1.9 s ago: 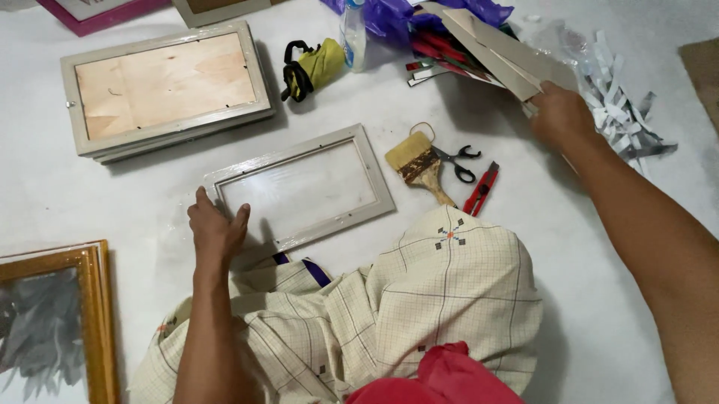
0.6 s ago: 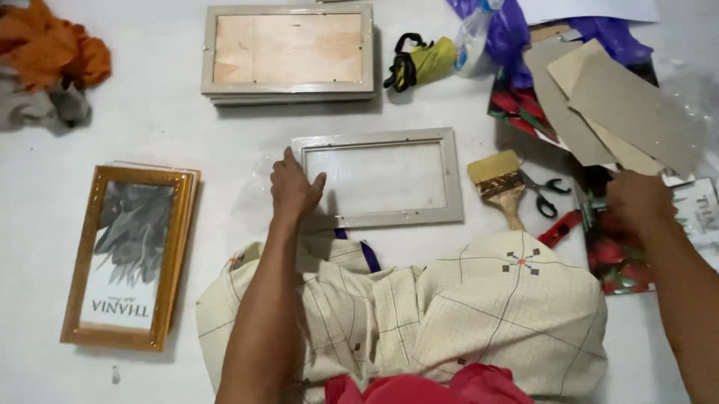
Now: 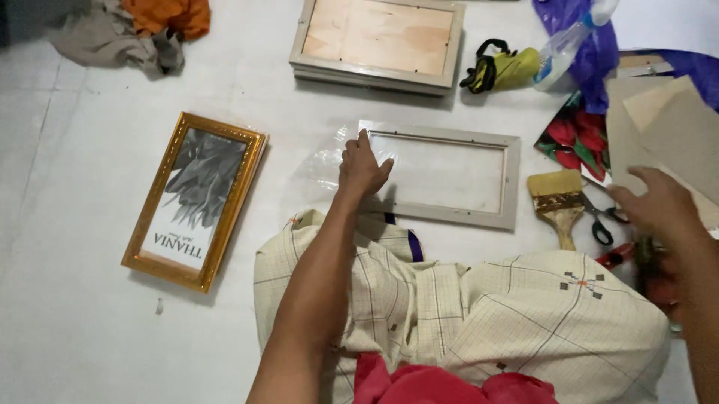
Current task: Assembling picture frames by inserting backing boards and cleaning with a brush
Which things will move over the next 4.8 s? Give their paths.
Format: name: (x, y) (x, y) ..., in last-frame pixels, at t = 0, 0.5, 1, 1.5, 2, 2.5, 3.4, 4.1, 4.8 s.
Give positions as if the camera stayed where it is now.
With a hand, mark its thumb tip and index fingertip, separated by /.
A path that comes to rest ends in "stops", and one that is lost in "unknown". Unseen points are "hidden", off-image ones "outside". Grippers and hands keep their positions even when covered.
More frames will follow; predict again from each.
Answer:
stack of cardboard backing sheets: (668, 140) (668, 140) (668, 140) (668, 140) (668, 140) (696, 148) outside outside outside
red tulip print sheet: (582, 140) (582, 140) (582, 140) (582, 140) (582, 140) (582, 140) (582, 140) (582, 140) (641, 126)
left hand: (389, 162)/(362, 131) (393, 159)/(367, 130) (391, 158)/(367, 128) (416, 167)/(403, 125) (562, 247)/(574, 198) (586, 278)/(578, 204) (594, 277)/(581, 206) stops
right hand: (612, 194)/(634, 174) (489, 182)/(496, 164) (524, 165)/(540, 152) (598, 226)/(630, 204) (581, 248)/(602, 226) (632, 192)/(657, 181) (708, 178)/(704, 159) (662, 199)/(673, 180) (657, 198)/(699, 180)

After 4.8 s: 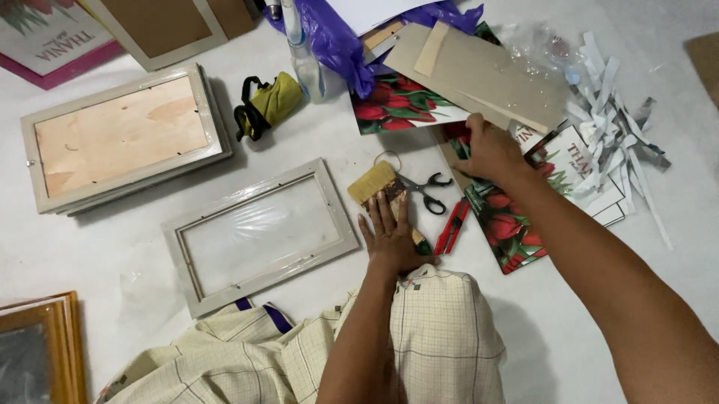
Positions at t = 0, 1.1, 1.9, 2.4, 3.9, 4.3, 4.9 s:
stack of cardboard backing sheets: (477, 76) (479, 79) (482, 77) (479, 82) (374, 111) stops
red tulip print sheet: (407, 103) (413, 108) (422, 94) (415, 113) (394, 129) stops
left hand: (439, 258)/(400, 196) (439, 256)/(400, 195) (435, 255)/(399, 193) (434, 257)/(398, 194) (418, 242)/(394, 202) (251, 190)/(245, 179) (190, 166)/(183, 157)
right hand: (457, 155)/(476, 125) (471, 162)/(468, 140) (499, 142)/(473, 122) (467, 162)/(472, 144) (365, 189)/(367, 160) (267, 221)/(272, 175) (261, 235)/(261, 207)

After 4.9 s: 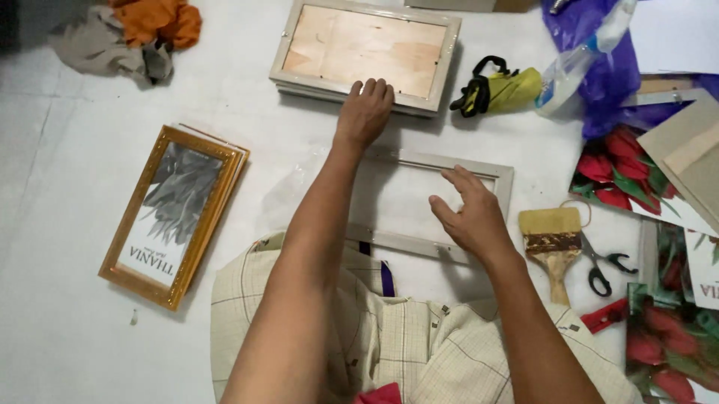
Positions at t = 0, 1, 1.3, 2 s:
beige picture frame with wooden backing: (366, 52) hidden hidden (373, 23)
right hand: (433, 201)/(444, 175) (442, 202)/(445, 181) (442, 203)/(446, 181) (485, 209)/(487, 191)

